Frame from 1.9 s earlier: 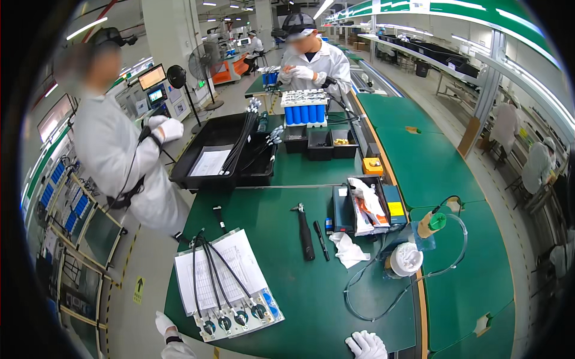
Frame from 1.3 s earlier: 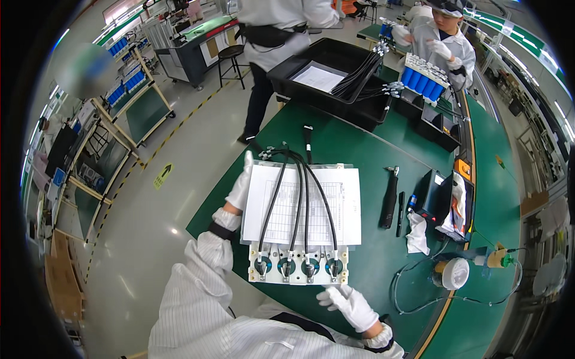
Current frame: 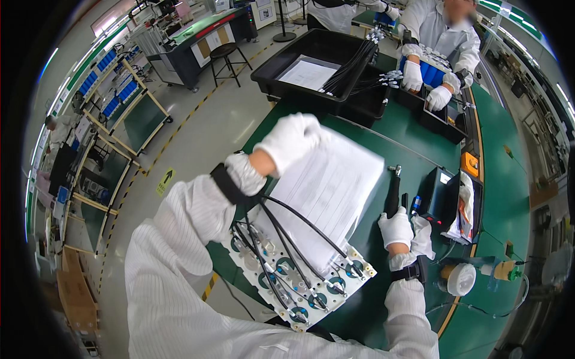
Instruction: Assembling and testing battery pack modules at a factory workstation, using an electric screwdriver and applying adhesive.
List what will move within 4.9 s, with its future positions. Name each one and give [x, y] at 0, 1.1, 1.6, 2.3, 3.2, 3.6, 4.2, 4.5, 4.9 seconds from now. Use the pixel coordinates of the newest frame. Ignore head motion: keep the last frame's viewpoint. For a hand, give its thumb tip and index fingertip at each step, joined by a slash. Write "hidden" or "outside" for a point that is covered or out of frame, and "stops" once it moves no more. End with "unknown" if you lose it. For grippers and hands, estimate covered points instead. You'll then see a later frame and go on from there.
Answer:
paper form in clear plastic sleeve: [322, 197] [353, 195] stops
small blue stamp: [416, 205] [413, 200] [393, 200] [368, 200] [374, 200] [371, 193] stops
left hand: [321, 141]/[318, 140] [324, 184]/[299, 195] [330, 176]/[305, 191] [331, 177]/[307, 192] [332, 175]/[308, 190] [321, 177]/[308, 178] [327, 172]/[302, 185] [319, 176]/[305, 179] [315, 178]/[306, 179]
right hand: [384, 215]/[397, 212] [405, 210]/[409, 209] [413, 193]/[415, 195] [362, 200]/[365, 198] [377, 195]/[378, 190] [395, 357]/[400, 349] outside [365, 333]/[365, 327] [287, 325]/[284, 320]

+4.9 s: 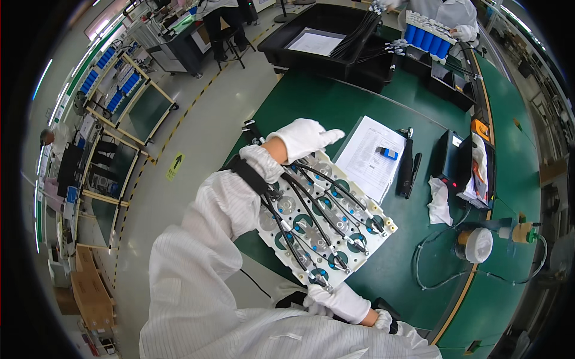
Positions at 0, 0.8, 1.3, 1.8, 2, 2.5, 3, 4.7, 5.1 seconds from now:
battery pack module with white frame and black cables: [322, 222] [313, 231] [331, 223] stops
black marker pen: [413, 174] [413, 174] [436, 220] [389, 274] [380, 276] [425, 231] [423, 220] [420, 266] [410, 292]
left hand: [332, 137]/[322, 141] [293, 149]/[289, 150] [365, 190]/[365, 160] [363, 233]/[368, 229] [356, 204]/[344, 208] [358, 207]/[352, 202] [356, 213]/[354, 208] [352, 186]/[345, 182] [350, 186]/[346, 180]
right hand: [307, 293]/[303, 289] [419, 188]/[417, 198] [437, 194]/[435, 188] [361, 271]/[361, 256] [368, 273]/[373, 276] [404, 199]/[399, 205] [393, 198]/[395, 213] [377, 245]/[385, 255] [372, 272]/[380, 280]

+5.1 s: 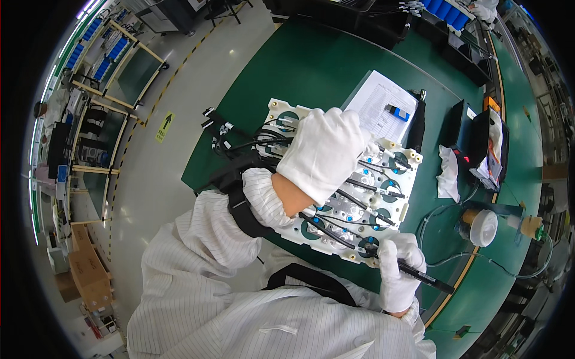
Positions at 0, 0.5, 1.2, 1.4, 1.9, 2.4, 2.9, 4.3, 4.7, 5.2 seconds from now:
black marker pen: [418, 274] [428, 264] [426, 265] [428, 255] [430, 243] [438, 217] [435, 216] [435, 216] [446, 207] [443, 188]
black marker cap: hidden [347, 153] [338, 151] [338, 150] [337, 152] [218, 185] hidden hidden hidden hidden
left hand: [357, 144]/[353, 137] [351, 144]/[353, 139] [347, 141]/[352, 134] [346, 140]/[350, 134] [348, 141]/[352, 135] [271, 182]/[258, 192] [213, 284]/[210, 281] [220, 276]/[217, 275] stops
right hand: [377, 247]/[386, 257] [405, 242]/[406, 254] [399, 243]/[400, 255] [407, 231]/[406, 243] [409, 216]/[406, 232] [426, 191]/[421, 204] [415, 188]/[412, 203] [413, 188]/[409, 202] [428, 179]/[423, 190] [423, 159]/[419, 171]

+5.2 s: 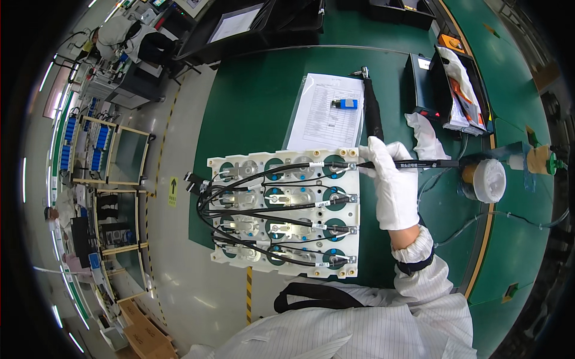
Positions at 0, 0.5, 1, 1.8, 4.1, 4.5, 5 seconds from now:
battery pack module with white frame and black cables: [285, 212] [285, 212] [285, 212] [285, 212] [330, 202] [315, 215] [336, 200]
black marker pen: [410, 164] [457, 170] [446, 218] [430, 221] [401, 121] hidden hidden
black marker cap: hidden [180, 279] [348, 262] [355, 255] hidden hidden hidden
left hand: [259, 305]/[257, 307] [180, 275]/[187, 275] [349, 258]/[343, 245] [357, 263]/[353, 235] [260, 205]/[248, 204] [239, 202]/[221, 173] [295, 243]/[282, 238]
right hand: [373, 145]/[375, 158] [427, 146]/[415, 160] [367, 255]/[360, 268] [446, 296]/[429, 236] [406, 155]/[400, 167] [361, 223]/[363, 220] [299, 228]/[301, 221]

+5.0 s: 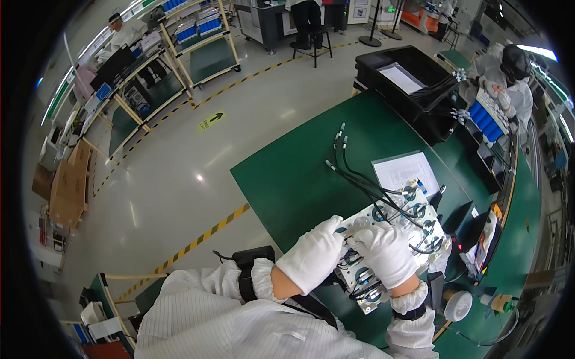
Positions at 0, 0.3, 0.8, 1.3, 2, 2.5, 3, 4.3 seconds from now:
left hand: [342, 248]/[334, 238] [340, 239]/[332, 232] [346, 256]/[345, 247] [358, 259]/[354, 251] [357, 257]/[349, 252] [352, 259]/[348, 248] [344, 253]/[343, 252] [356, 274]/[353, 270]
right hand: [356, 241]/[361, 238] [356, 236]/[357, 231] [370, 246]/[371, 241] [372, 259]/[369, 245] [368, 259]/[367, 246] [370, 259]/[370, 251] [359, 255]/[366, 246] [370, 274]/[376, 272]

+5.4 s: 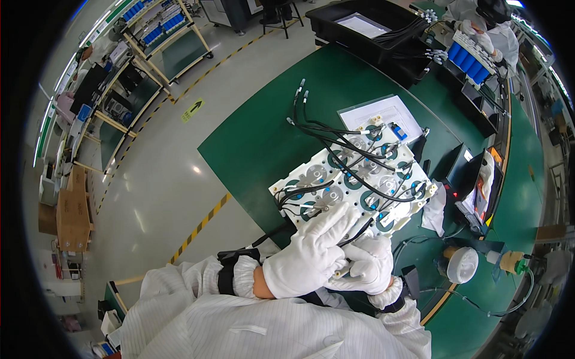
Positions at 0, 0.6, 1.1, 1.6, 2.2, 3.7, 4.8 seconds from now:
adhesive dispenser syringe with green cap and hose: [513, 262] [513, 262] [513, 262] [513, 262] [516, 275] [344, 250] [350, 286]
left hand: [339, 263]/[335, 255] [326, 277]/[325, 259] [337, 269]/[341, 253] [334, 267]/[323, 258] [337, 262]/[326, 249] [309, 214]/[303, 203] [305, 211]/[299, 202]
right hand: [327, 275]/[343, 263] [353, 299]/[373, 269] [324, 280]/[346, 268] [407, 261]/[416, 256] [516, 264]/[518, 258] [311, 241]/[333, 229] [318, 270]/[344, 265]

